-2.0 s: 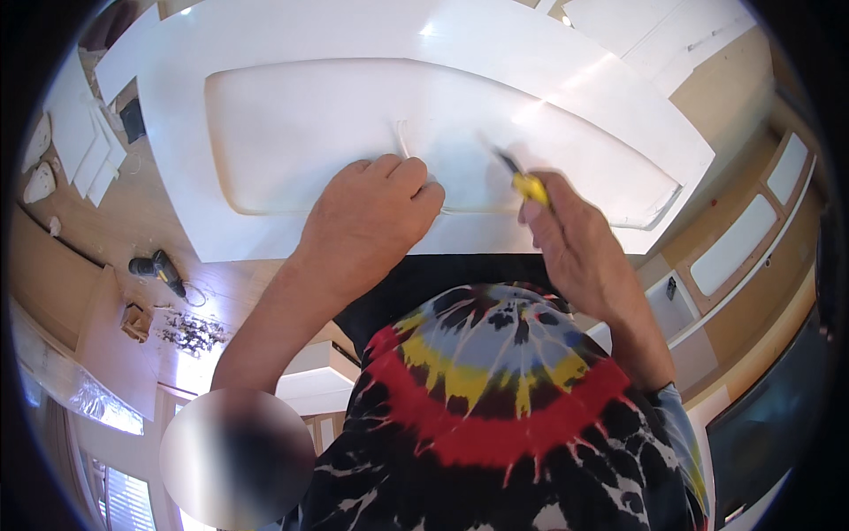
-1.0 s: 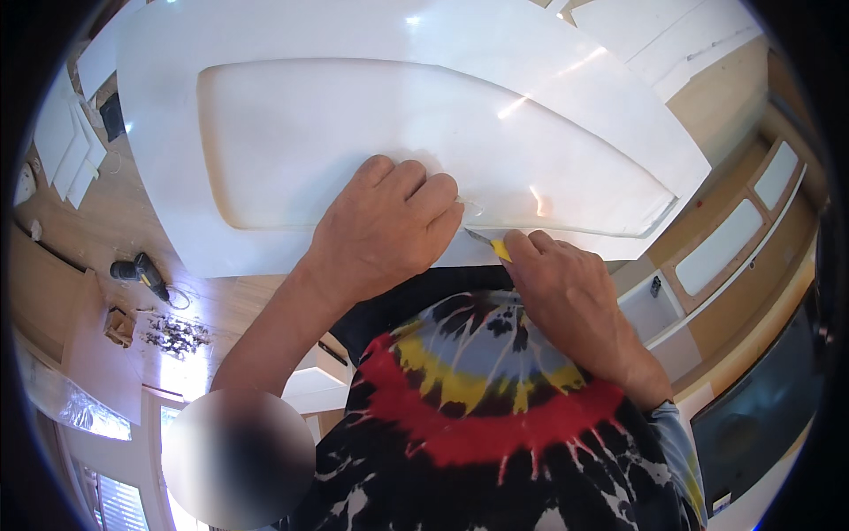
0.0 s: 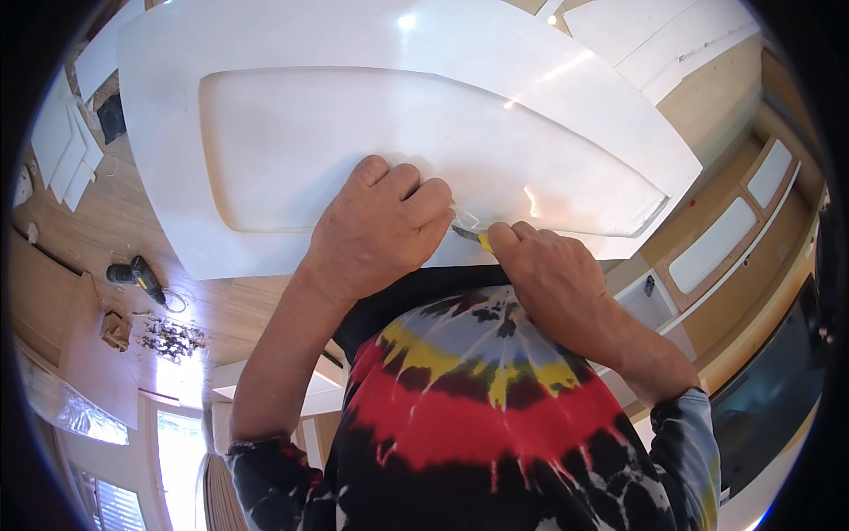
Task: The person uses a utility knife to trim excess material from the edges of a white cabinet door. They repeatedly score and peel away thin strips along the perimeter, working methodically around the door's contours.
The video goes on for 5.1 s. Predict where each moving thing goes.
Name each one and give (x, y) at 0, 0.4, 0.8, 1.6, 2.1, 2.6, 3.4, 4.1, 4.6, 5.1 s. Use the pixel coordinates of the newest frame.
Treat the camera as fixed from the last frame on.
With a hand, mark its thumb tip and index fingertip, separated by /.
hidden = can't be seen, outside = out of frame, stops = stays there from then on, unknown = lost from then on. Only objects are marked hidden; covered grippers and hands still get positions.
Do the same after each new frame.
yellow utility knife: (487, 243) (499, 248) (488, 243) (500, 246) (498, 246) (495, 244) (498, 244) (504, 248) (498, 256) (500, 249)
thin white trim strip: (464, 215) (462, 215) (458, 212) (456, 208) (454, 209) (450, 208) (446, 205) (449, 209) stops

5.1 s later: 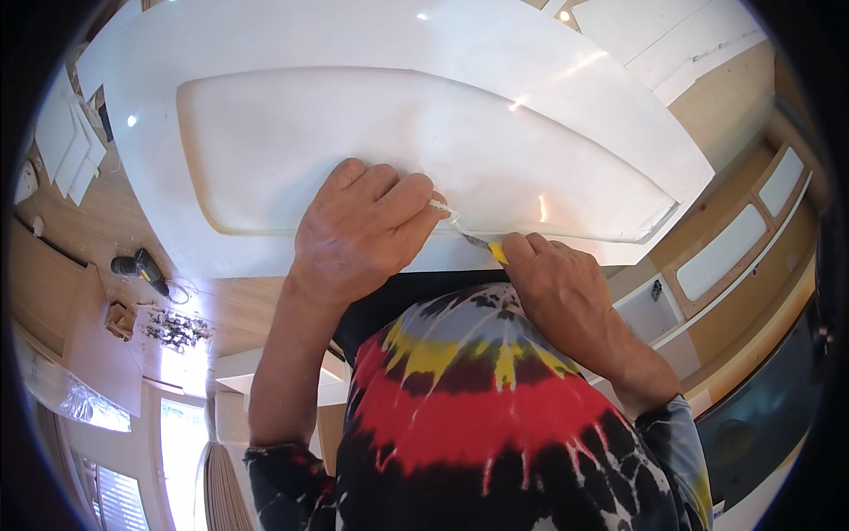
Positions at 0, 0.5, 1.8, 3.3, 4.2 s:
left hand: (425, 219)/(424, 209) (427, 217)/(421, 211) (420, 207)/(418, 202) (418, 202)/(421, 197) (417, 197)/(417, 190)
right hand: (520, 272)/(522, 260) (526, 270)/(524, 255) (532, 264)/(530, 255) (531, 261)/(530, 249) (538, 262)/(535, 250)

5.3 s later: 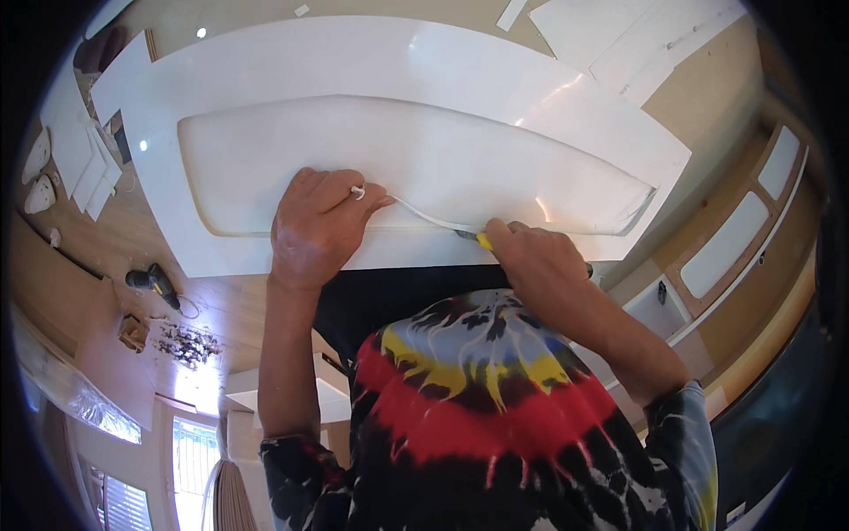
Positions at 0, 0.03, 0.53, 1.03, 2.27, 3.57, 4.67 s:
yellow utility knife: (484, 240) (483, 243) (484, 238) (575, 202) (539, 184) (563, 223) (462, 252)
white cabinet door: (407, 161) (407, 161) (407, 161) (439, 141) (444, 98) (440, 129) (397, 156)
thin white trim strip: (410, 208) (412, 211) (409, 208) (397, 200) (339, 144) (384, 183) (310, 203)
left hand: (383, 205)/(378, 198) (382, 205)/(377, 198) (379, 197)/(373, 192) (377, 189)/(367, 156) (330, 157)/(311, 136) (366, 194)/(359, 178) (385, 230)/(388, 235)
right hand: (515, 259)/(510, 249) (513, 259)/(509, 248) (513, 254)/(509, 245) (548, 208)/(564, 198) (514, 212)/(540, 178) (563, 215)/(548, 203) (462, 265)/(474, 254)

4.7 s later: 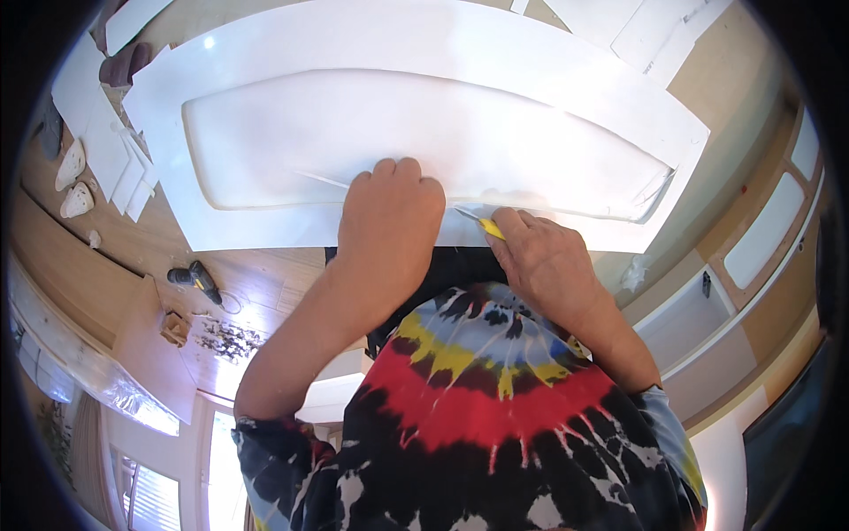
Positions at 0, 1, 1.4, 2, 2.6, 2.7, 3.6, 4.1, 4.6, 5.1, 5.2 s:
white cabinet door: (423, 135) (407, 131) (404, 133) (402, 136) (405, 133) (405, 132) (411, 132) (411, 131) (418, 131) (414, 135) (417, 139)
thin white trim strip: (338, 183) (454, 203) (450, 198) (453, 199) (450, 193) stops
left hand: (414, 208)/(417, 212) (427, 204)/(427, 200) (433, 196)/(434, 190) (431, 196)/(439, 189) (437, 191)/(439, 185) (436, 193)/(439, 187) (431, 188)/(433, 182) (427, 189)/(435, 181) (431, 184)/(433, 177) stops
right hand: (494, 242)/(506, 231) (494, 241)/(505, 228) (506, 238)/(516, 235) (532, 253)/(525, 237) (522, 238)/(514, 226) (527, 244)/(519, 231) (538, 240)/(532, 229) stops

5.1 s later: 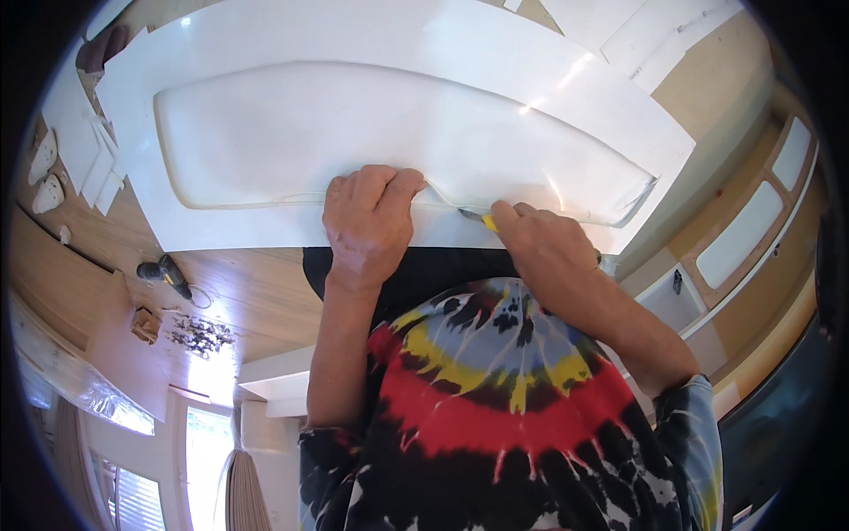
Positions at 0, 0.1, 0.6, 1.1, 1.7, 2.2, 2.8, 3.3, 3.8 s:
yellow utility knife: (490, 223) (482, 223) (517, 218) (504, 235) (495, 236) (488, 230) (494, 228) (484, 217) (495, 225)
white cabinet door: (399, 133) (402, 137) (418, 134) (419, 144) (421, 149) (421, 142) stops
thin white trim strip: (432, 190) (432, 190) (427, 201) (459, 209) (463, 215) (458, 209) stops
left hand: (409, 185)/(415, 178) (408, 184)/(413, 179) (401, 210)/(405, 184) (435, 219)/(443, 208) (418, 224)/(428, 212) (424, 219)/(438, 196) (430, 212)/(445, 193) (432, 204)/(443, 187) (434, 203)/(443, 188)
right hand: (519, 240)/(514, 229) (514, 241)/(509, 230) (512, 225)/(527, 222) (502, 246)/(521, 242) (500, 246)/(516, 244) (501, 250)/(510, 239) (523, 247)/(521, 236) (521, 238)/(512, 224) (524, 249)/(521, 233)

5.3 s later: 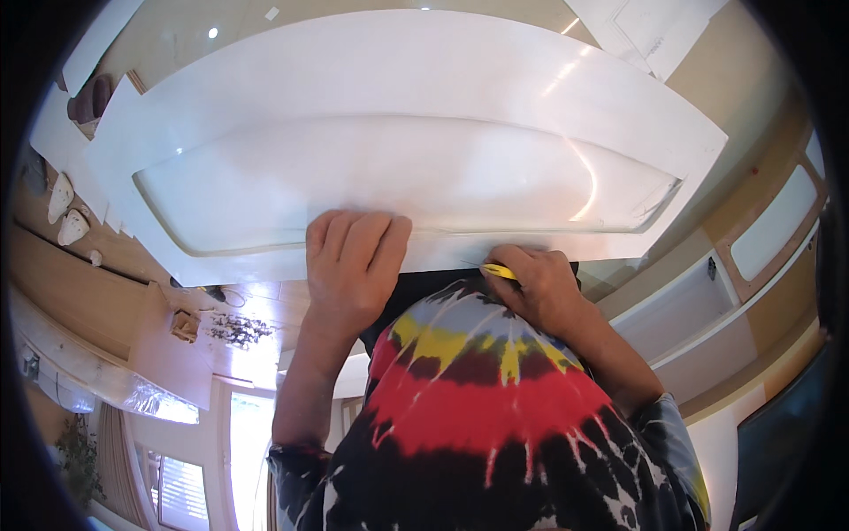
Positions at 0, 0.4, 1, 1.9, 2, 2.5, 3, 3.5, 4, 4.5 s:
yellow utility knife: (503, 272) (508, 277) (511, 269) (491, 256) (469, 267) (415, 270) (404, 271) (432, 275) (432, 267) (425, 260)
white cabinet door: (411, 173) (401, 189) (388, 182) (402, 152) (397, 152) (364, 163) (347, 168) stops
thin white trim strip: (424, 231) (418, 244) (432, 232) (404, 211) (403, 215) (352, 232) (345, 236) (350, 240) (369, 243) (377, 237)
left hand: (392, 234)/(402, 221) (419, 273)/(413, 248) (446, 259)/(436, 242) (391, 237)/(383, 221) (390, 240)/(382, 221) (322, 245)/(306, 238) (335, 258)/(314, 243) (343, 263)/(323, 249) (361, 252)/(340, 244) (363, 238)/(340, 239)
right hand: (487, 280)/(495, 266) (485, 285)/(498, 271) (488, 277)/(499, 266) (478, 265)/(476, 233) (460, 276)/(449, 243) (413, 274)/(405, 236) (396, 286)/(387, 238) (436, 289)/(437, 264) (457, 285)/(453, 274) (453, 278)/(448, 264)

